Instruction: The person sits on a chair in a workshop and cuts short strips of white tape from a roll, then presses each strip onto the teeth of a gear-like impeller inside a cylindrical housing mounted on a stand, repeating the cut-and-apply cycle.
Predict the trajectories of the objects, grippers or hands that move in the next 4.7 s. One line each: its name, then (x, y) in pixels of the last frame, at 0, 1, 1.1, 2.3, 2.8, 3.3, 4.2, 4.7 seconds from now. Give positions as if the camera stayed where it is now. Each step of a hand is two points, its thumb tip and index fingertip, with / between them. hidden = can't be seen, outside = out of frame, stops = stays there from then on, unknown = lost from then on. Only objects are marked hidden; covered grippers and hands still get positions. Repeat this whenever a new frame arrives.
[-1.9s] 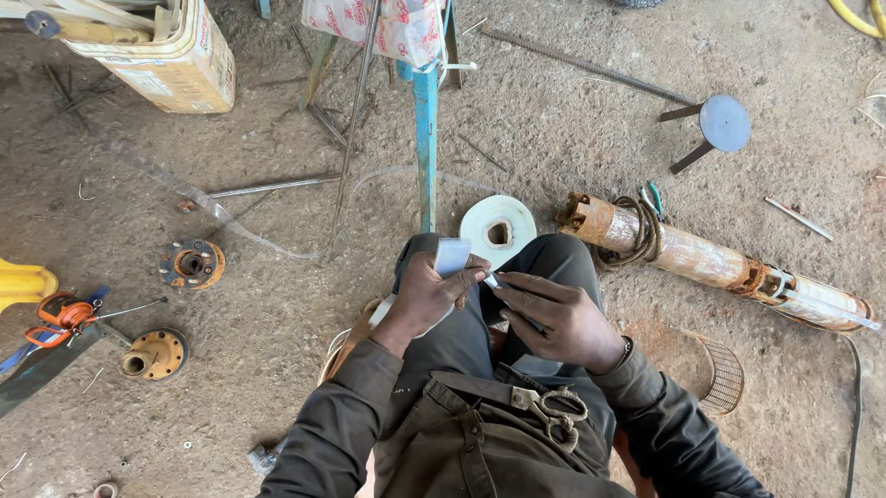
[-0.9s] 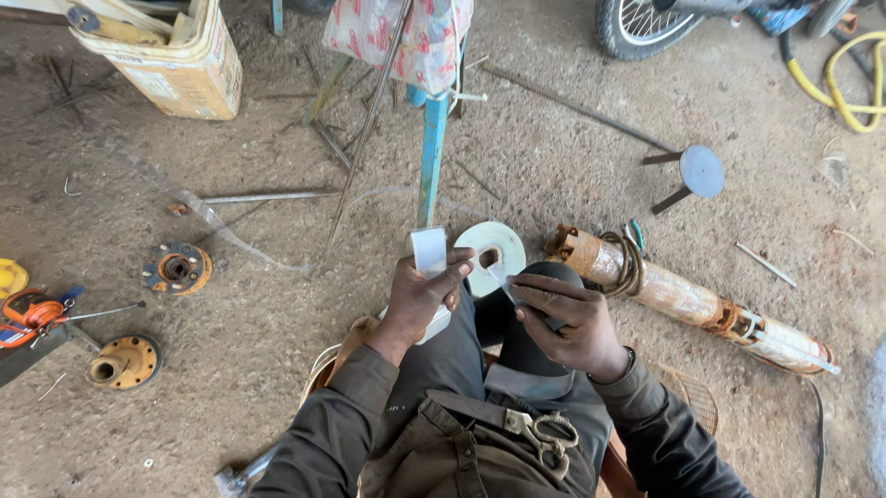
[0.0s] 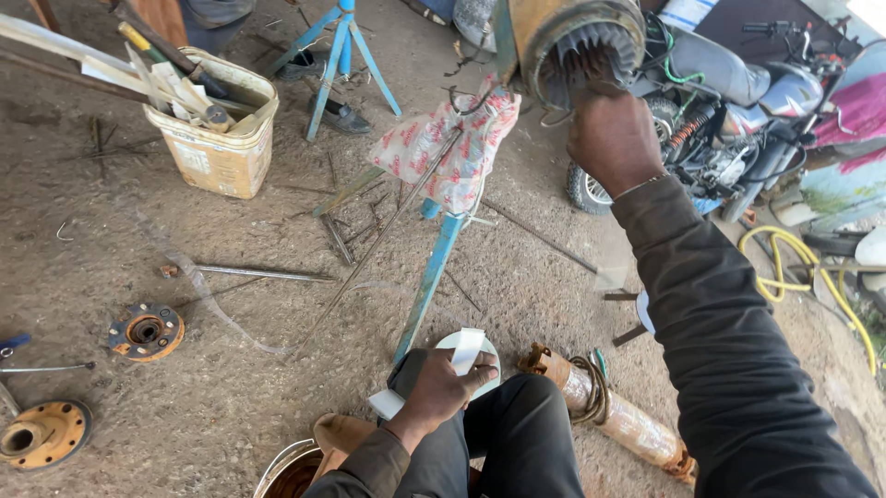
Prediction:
translucent plastic strip: (609, 256) (632, 223) (624, 229) (619, 225) (615, 223) (589, 104) hidden hidden
left hand: (497, 370)/(497, 361) (502, 375)/(501, 364) (501, 376)/(500, 365) (501, 378)/(496, 367) (500, 380)/(496, 371) (498, 377)/(496, 368) (481, 375)/(482, 367) (490, 397)/(491, 373)
right hand: (578, 114)/(579, 109) (579, 91)/(588, 75) (576, 91)/(586, 70) (574, 101)/(575, 59) (579, 98)/(585, 54) (580, 112)/(581, 77) (486, 410)/(493, 366) (498, 414)/(501, 381)

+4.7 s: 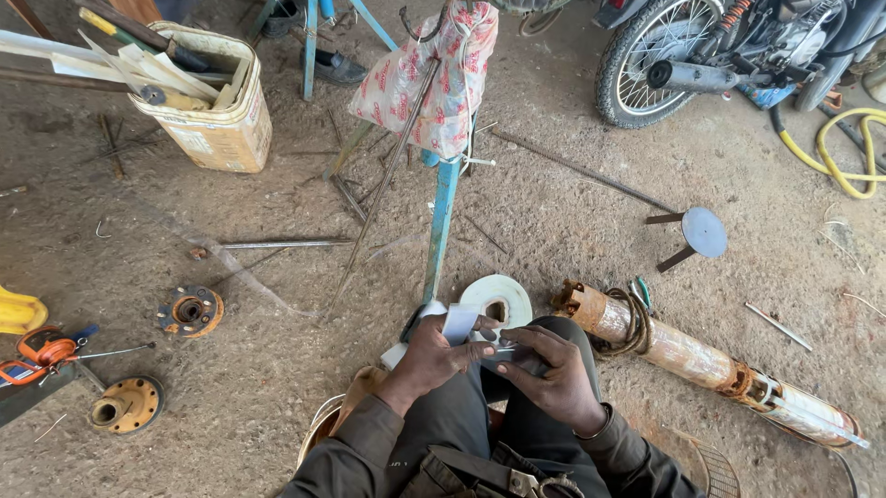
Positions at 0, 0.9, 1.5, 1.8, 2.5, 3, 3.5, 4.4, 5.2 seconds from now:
bundle of white plastic strips: (455, 328) (454, 329) (448, 326) (447, 326) (448, 320) (437, 307) (433, 299) (444, 298) (454, 296)
translucent plastic strip: (501, 351) (498, 413) (492, 393) (490, 387) (493, 390) (520, 386) (549, 230) (640, 176) (602, 82)
left hand: (492, 351)/(494, 325) (491, 354)/(489, 340) (487, 345)/(487, 335) (487, 345)/(485, 337) (483, 336)/(479, 332) (472, 320)/(474, 318) (463, 303)/(472, 298) (479, 301)/(482, 302) (485, 303)/(488, 305)
right hand: (502, 368)/(504, 334) (509, 370)/(496, 348) (503, 369)/(498, 341) (497, 359)/(494, 339) (493, 365)/(495, 337) (510, 376)/(497, 351) (570, 270)/(560, 250) (580, 23)/(584, 20) (569, 22)/(566, 11)

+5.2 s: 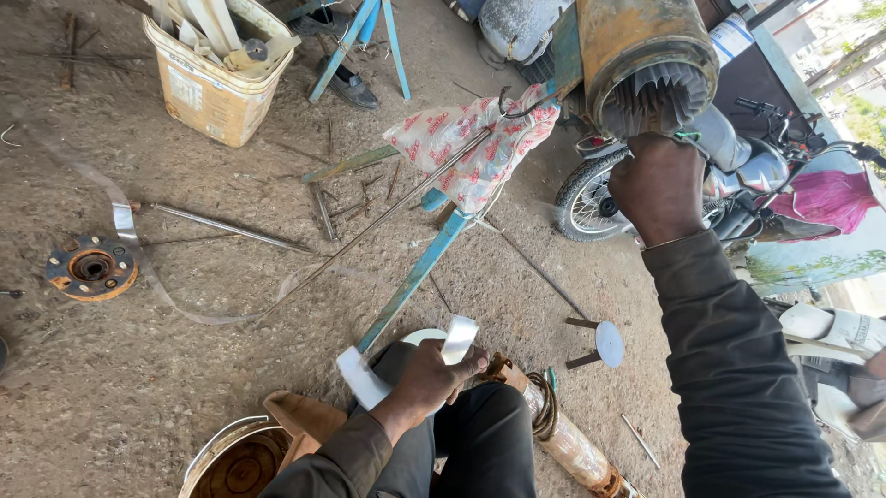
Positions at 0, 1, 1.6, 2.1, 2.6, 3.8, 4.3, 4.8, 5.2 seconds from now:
translucent plastic strip: (640, 214) (648, 234) (655, 236) (651, 132) (642, 149) (629, 144) stops
right hand: (631, 163)/(630, 154) (634, 153)/(631, 134) (626, 145)/(631, 130) (628, 155)/(635, 152) (628, 174)/(646, 186) (615, 171)/(621, 193) (615, 161)/(619, 175) (620, 150)/(628, 157) (638, 171)/(632, 153)

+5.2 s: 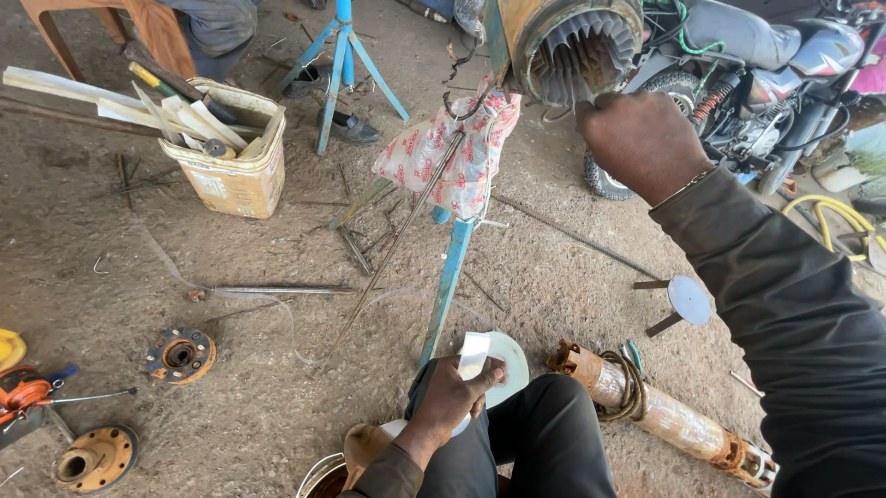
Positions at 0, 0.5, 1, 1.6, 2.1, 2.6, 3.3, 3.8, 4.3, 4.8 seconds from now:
bundle of white plastic strips: (472, 360) (473, 358) (472, 358) (465, 352) (496, 414) (505, 436) (487, 412) (483, 404) (483, 402) (479, 393)
translucent plastic strip: hidden hidden hidden hidden (527, 416) (599, 410) (527, 468) (520, 444) (517, 446) (524, 430)
left hand: (501, 371)/(504, 373) (501, 369)/(500, 368) (503, 368)/(496, 372) (472, 354)/(496, 363) (524, 431)/(520, 431) (522, 462)/(515, 462) (519, 435)/(518, 428) (514, 427)/(517, 414) (518, 427)/(516, 423) (512, 413)/(513, 414)
right hand: (600, 121)/(588, 105) (607, 118)/(596, 112) (602, 104)/(596, 97) (548, 254)/(548, 243) (529, 425)/(520, 413) (672, 382)/(670, 391) (532, 445)/(530, 423) (525, 448)/(526, 415) (528, 459)/(532, 423) (541, 468)/(530, 437)

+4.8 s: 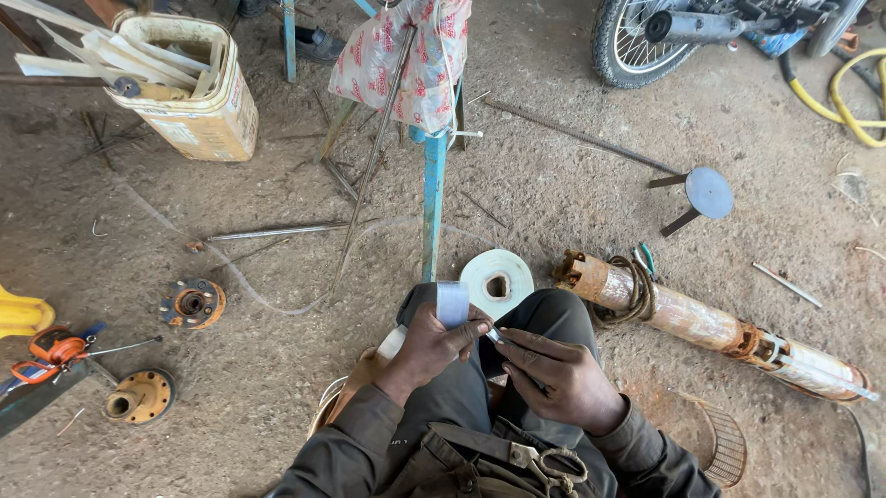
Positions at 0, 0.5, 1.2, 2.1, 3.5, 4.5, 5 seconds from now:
bundle of white plastic strips: (451, 308) (427, 281) (451, 281) (462, 282) (474, 281) (464, 291) (466, 290)
translucent plastic strip: (496, 339) (522, 220) (608, 94) (633, 36) (569, 1) (599, 93) outside
left hand: (485, 324)/(488, 325) (462, 287)/(469, 287) (484, 289)/(483, 292) (491, 296)/(490, 299) (498, 298)/(491, 295) (494, 301)/(480, 308) (494, 302)/(482, 316)
right hand: (512, 373)/(498, 345) (538, 258)/(521, 232) outside outside outside outside outside

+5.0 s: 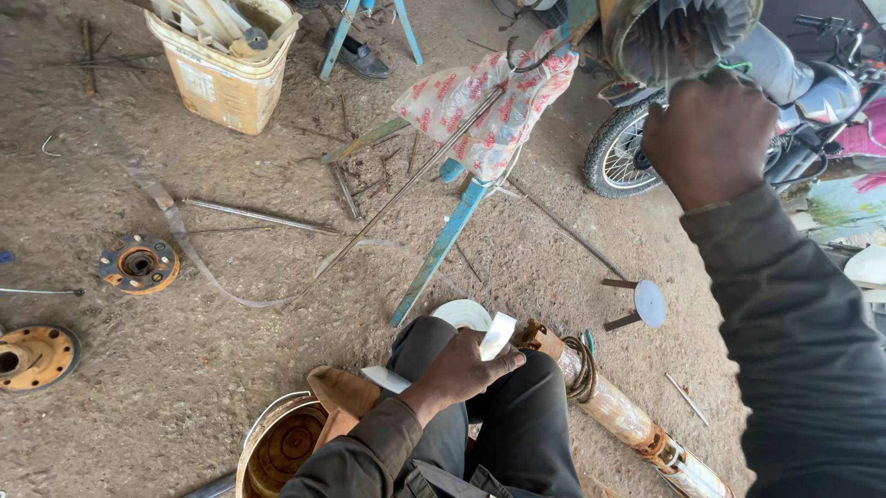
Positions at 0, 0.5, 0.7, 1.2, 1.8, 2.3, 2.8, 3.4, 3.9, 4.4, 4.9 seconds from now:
bundle of white plastic strips: (494, 340) (495, 340) (497, 341) (495, 341) (490, 342) (489, 338) (489, 340) (491, 341) (485, 335) (501, 367) (494, 410)
translucent plastic strip: (678, 86) (682, 82) (683, 94) (685, 96) (678, 87) (676, 71) (675, 73) (671, 55) hidden hidden hidden
translucent plastic strip: hidden hidden hidden hidden hidden hidden hidden hidden hidden (524, 376) (555, 429)
left hand: (524, 360)/(501, 370) (523, 361)/(506, 369) (524, 362)/(509, 366) (521, 360)/(503, 363) (519, 360)/(504, 357) (518, 357)/(500, 354) (516, 359)/(501, 355) (518, 358)/(499, 353) (495, 335)/(510, 337) (525, 388)/(515, 381) (496, 426)/(490, 421)
right hand: (673, 112)/(693, 123) (676, 115)/(689, 133) (685, 143)/(694, 167) (677, 139)/(695, 171) (669, 118)/(681, 153) (674, 107)/(671, 86) (687, 114)/(682, 86) (686, 96)/(687, 89) (543, 278)/(542, 271) (539, 381)/(525, 372) (735, 387)/(719, 385)

